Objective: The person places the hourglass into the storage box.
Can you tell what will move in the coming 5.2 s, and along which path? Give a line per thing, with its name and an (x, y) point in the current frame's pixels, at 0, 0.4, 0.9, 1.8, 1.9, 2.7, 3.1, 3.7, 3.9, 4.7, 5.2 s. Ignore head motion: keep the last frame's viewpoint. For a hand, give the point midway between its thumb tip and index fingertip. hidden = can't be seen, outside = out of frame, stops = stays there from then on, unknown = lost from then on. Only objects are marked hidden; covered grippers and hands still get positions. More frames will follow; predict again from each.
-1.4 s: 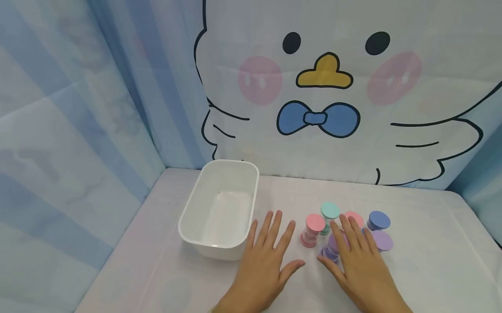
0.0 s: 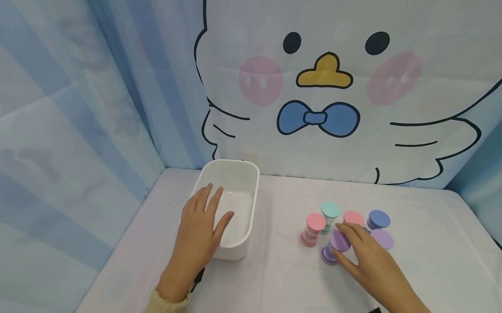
purple hourglass: (335, 247) (335, 247) (335, 247) (335, 247) (335, 247) (335, 246) (335, 247) (335, 246) (335, 244) (326, 240) (314, 229)
left hand: (229, 201) (211, 195) (199, 198) (192, 202) stops
right hand: (334, 239) (335, 239) (335, 241) (335, 242) (334, 242) (335, 241) (335, 241) (337, 241) (336, 240) (329, 235) (320, 226)

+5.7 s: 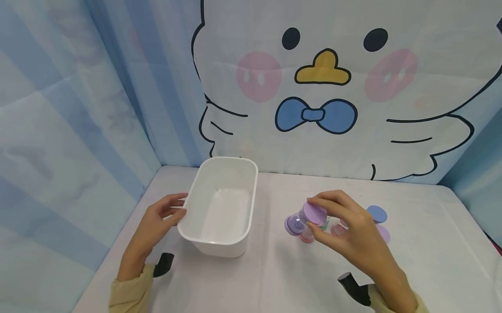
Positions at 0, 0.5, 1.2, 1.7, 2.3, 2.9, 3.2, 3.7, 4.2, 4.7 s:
purple hourglass: (305, 219) (296, 211) (280, 199) (266, 195) (257, 192) (243, 189) (235, 190) (226, 190) (221, 189) (216, 189)
right hand: (311, 216) (300, 210) (285, 197) (272, 192) (261, 188) (245, 185) (237, 185) (227, 184) (219, 182) (214, 180)

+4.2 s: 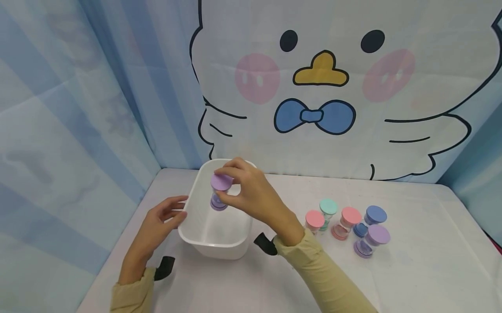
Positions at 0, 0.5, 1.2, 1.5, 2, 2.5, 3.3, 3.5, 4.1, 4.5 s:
purple hourglass: (220, 191) (216, 191) (215, 191) (212, 193) (212, 192) (211, 193) (212, 196) (213, 196) (216, 200) (216, 200)
right hand: (219, 184) (213, 183) (211, 183) (208, 183) (207, 182) (206, 183) (209, 187) (209, 189) (213, 193) (213, 194)

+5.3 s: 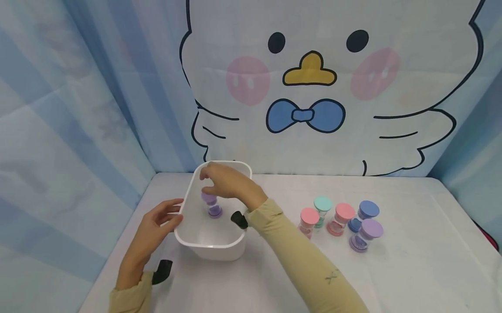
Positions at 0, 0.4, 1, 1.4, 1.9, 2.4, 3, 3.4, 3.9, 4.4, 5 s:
right hand: (205, 186) (207, 180) (216, 181) (226, 185) (240, 191) (255, 197) (270, 202) (281, 204) (290, 209) (298, 213) (302, 219)

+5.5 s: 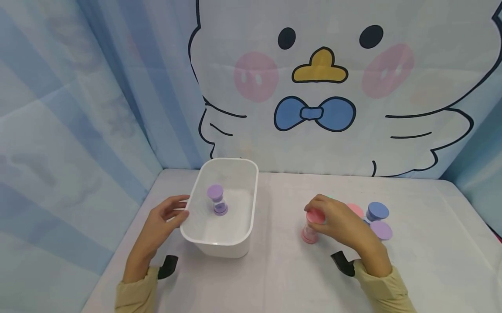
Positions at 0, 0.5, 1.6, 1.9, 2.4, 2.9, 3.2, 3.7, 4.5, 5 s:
pink hourglass: (313, 225) (305, 218) (284, 201) (282, 195) (279, 191) (266, 183) (258, 183) (247, 183) (239, 184) (238, 187)
right hand: (308, 219) (302, 210) (289, 196) (289, 190) (288, 184) (271, 179) (262, 179) (248, 178) (239, 178) (237, 181)

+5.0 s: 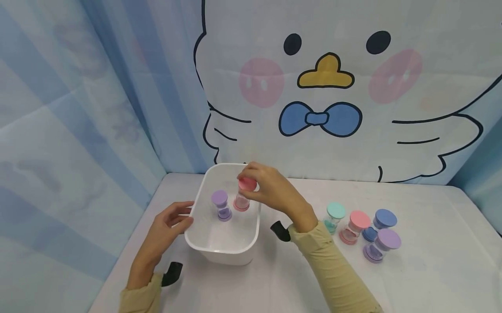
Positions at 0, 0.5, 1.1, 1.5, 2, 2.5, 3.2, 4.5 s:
pink hourglass: (244, 194) (245, 198) (242, 201) (242, 204) stops
right hand: (241, 187) (239, 191) (237, 197) (236, 199) (234, 200) (234, 202) (235, 192) (268, 194)

